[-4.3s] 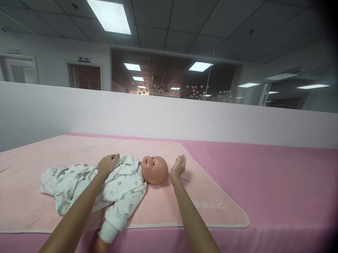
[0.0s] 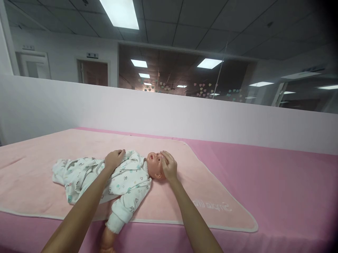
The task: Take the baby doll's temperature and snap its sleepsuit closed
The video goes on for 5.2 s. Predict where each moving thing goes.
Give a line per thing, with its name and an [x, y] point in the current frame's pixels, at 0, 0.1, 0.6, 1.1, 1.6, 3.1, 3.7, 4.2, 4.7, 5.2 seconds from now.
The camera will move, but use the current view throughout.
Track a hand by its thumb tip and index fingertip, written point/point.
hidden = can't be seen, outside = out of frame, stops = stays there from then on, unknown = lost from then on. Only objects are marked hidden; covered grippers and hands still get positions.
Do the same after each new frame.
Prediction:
left hand: [125, 150]/[124, 155] [125, 150]/[124, 155] [125, 150]/[124, 156] [125, 150]/[124, 154] [125, 150]/[124, 155] [117, 147]/[120, 147] [133, 154]/[134, 150] [130, 151]/[133, 151] stops
right hand: [163, 157]/[160, 152] [163, 156]/[162, 151] [165, 155]/[163, 153] [166, 154]/[163, 153] [165, 154]/[163, 153] [165, 155]/[163, 153] [158, 159]/[156, 156] [138, 155]/[136, 157] [141, 156]/[137, 158] [162, 154]/[162, 153]

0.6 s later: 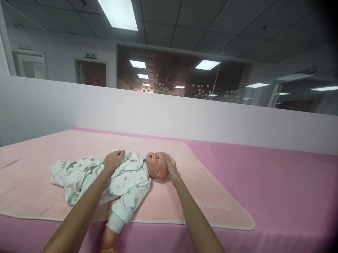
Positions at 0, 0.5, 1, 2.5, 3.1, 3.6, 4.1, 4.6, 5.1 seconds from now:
glass thermometer with blue end: hidden hidden hidden hidden hidden hidden hidden [144, 155] [161, 173]
left hand: [124, 151]/[123, 156] [124, 151]/[123, 155] [124, 151]/[123, 155] [116, 148]/[120, 147] [132, 155]/[133, 151] [129, 152]/[132, 152] [129, 152]/[131, 150] [128, 153]/[130, 151] [130, 154]/[131, 152]
right hand: [164, 155]/[162, 153] [165, 155]/[162, 153] [164, 155]/[162, 153] [164, 155]/[162, 153] [157, 159]/[155, 156] [137, 156]/[135, 158] [140, 156]/[137, 158] [161, 155]/[161, 153] [175, 173]/[175, 172]

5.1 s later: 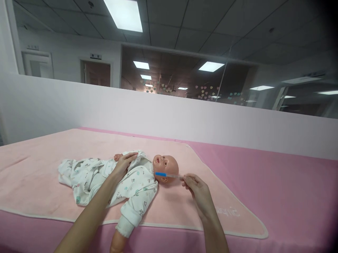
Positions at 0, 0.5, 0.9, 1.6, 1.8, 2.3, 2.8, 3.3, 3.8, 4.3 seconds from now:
glass thermometer with blue end: [170, 176] [178, 196] stops
left hand: [137, 156]/[138, 153] [137, 155]/[138, 153] [137, 155]/[138, 153] [142, 162]/[142, 161] [142, 163]/[144, 161] [143, 165]/[145, 163] [142, 163]/[143, 159] [141, 163]/[142, 156] [139, 161]/[141, 156] [133, 169]/[136, 165]
right hand: [184, 177]/[184, 176] [176, 179]/[175, 179] [141, 167]/[139, 165] [144, 166]/[138, 163] [145, 165]/[141, 161] [145, 164]/[141, 162] [145, 165]/[142, 161] [142, 168]/[139, 163] [142, 166]/[138, 161] [139, 167]/[137, 166]

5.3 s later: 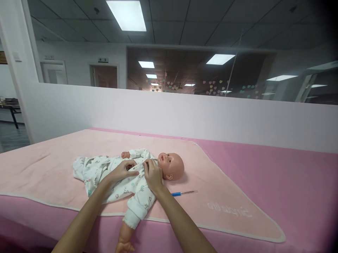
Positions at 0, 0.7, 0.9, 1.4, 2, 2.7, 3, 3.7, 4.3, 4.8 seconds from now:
left hand: [139, 172]/[137, 171] [136, 172]/[138, 158] [136, 172]/[137, 159] [136, 171]/[137, 160] [137, 169]/[139, 158] [136, 170]/[139, 156] [137, 169]/[139, 156] [135, 170]/[139, 153] stops
right hand: [145, 163]/[144, 164] [143, 167]/[140, 168] [138, 168]/[135, 168] stops

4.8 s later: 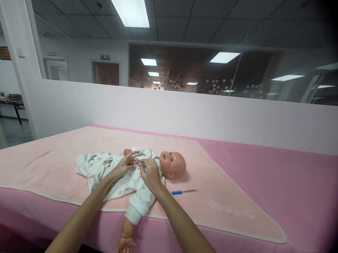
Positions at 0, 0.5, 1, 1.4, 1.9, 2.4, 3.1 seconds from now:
left hand: [138, 166]/[140, 151] [139, 168]/[142, 164] [125, 164]/[129, 166] [124, 167]/[128, 165] [124, 172]/[129, 167] [123, 171]/[129, 168] [123, 167]/[126, 167]
right hand: [142, 164]/[139, 164] [143, 164]/[140, 165] [143, 164]/[139, 165] [127, 168]/[128, 168] [130, 167]/[130, 168] stops

